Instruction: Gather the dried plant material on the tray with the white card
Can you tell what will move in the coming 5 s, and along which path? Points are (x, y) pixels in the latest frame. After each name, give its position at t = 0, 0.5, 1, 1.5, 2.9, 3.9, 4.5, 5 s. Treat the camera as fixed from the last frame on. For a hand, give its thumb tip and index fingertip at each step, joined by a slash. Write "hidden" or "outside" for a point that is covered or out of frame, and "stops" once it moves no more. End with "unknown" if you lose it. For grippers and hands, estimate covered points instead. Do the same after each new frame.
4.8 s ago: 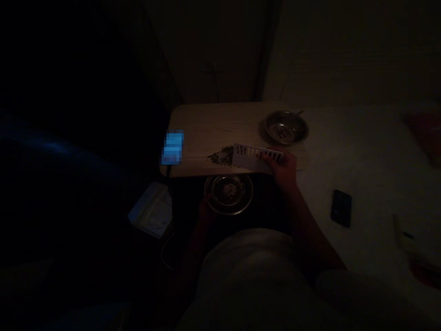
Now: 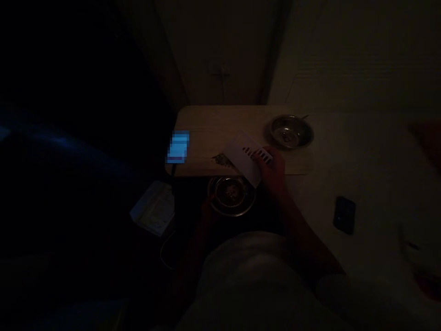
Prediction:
white slotted card: (247, 158) (222, 156) (235, 153) (240, 152) (259, 168) (261, 169) (256, 169) (235, 165)
pile of dried plant material: (221, 160) (223, 159) (224, 159) (226, 158) (230, 156) (231, 156) (229, 155) hidden
right hand: (257, 155)/(259, 154) (228, 153)/(229, 152) (242, 152)/(244, 152) (248, 150)/(249, 149) (267, 164)/(270, 164) (270, 165)/(272, 165) (265, 165)/(267, 165) (244, 162)/(246, 161)

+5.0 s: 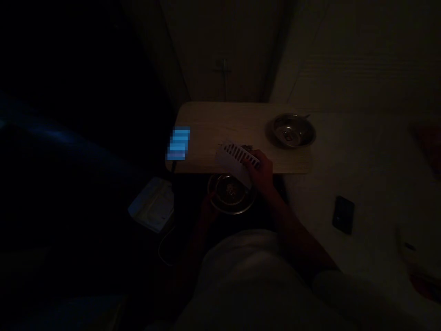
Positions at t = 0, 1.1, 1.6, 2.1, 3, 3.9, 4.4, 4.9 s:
white slotted card: (236, 163) (226, 145) (233, 155) (237, 156) (237, 146) (246, 130) stops
right hand: (246, 159)/(247, 159) (231, 142)/(234, 142) (238, 150)/(240, 149) (241, 152)/(244, 150) (245, 139)/(249, 138) (257, 131)/(256, 126) stops

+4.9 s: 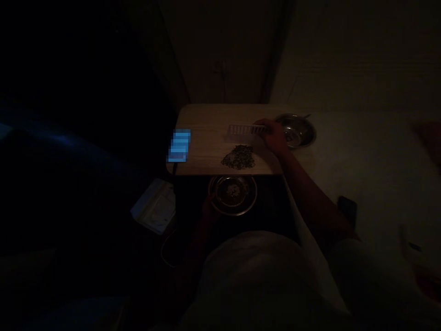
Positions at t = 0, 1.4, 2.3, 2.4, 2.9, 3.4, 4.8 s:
white slotted card: (247, 133) (246, 145) (246, 145) (246, 145) (246, 141) (246, 140) (242, 142)
right hand: (256, 131)/(253, 127) (255, 144)/(254, 143) (254, 144)/(252, 142) (254, 143)/(252, 142) (254, 140)/(252, 138) (254, 139)/(254, 136) (250, 141)/(249, 138)

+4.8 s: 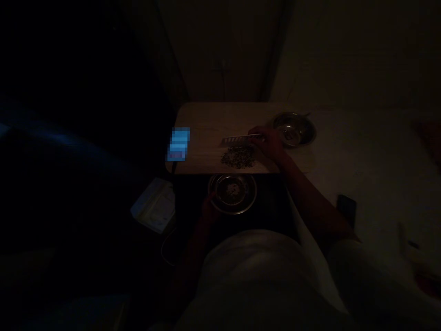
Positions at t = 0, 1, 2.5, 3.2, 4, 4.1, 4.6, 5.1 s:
white slotted card: (242, 141) (238, 141) (239, 139) (239, 140) (240, 135) (243, 130) (255, 117) (241, 125)
right hand: (250, 140)/(248, 137) (245, 139)/(244, 137) (246, 139)/(245, 135) (246, 139)/(244, 136) (249, 134)/(249, 130) (251, 130)/(253, 127) (259, 116)/(264, 118) (250, 126)/(255, 124)

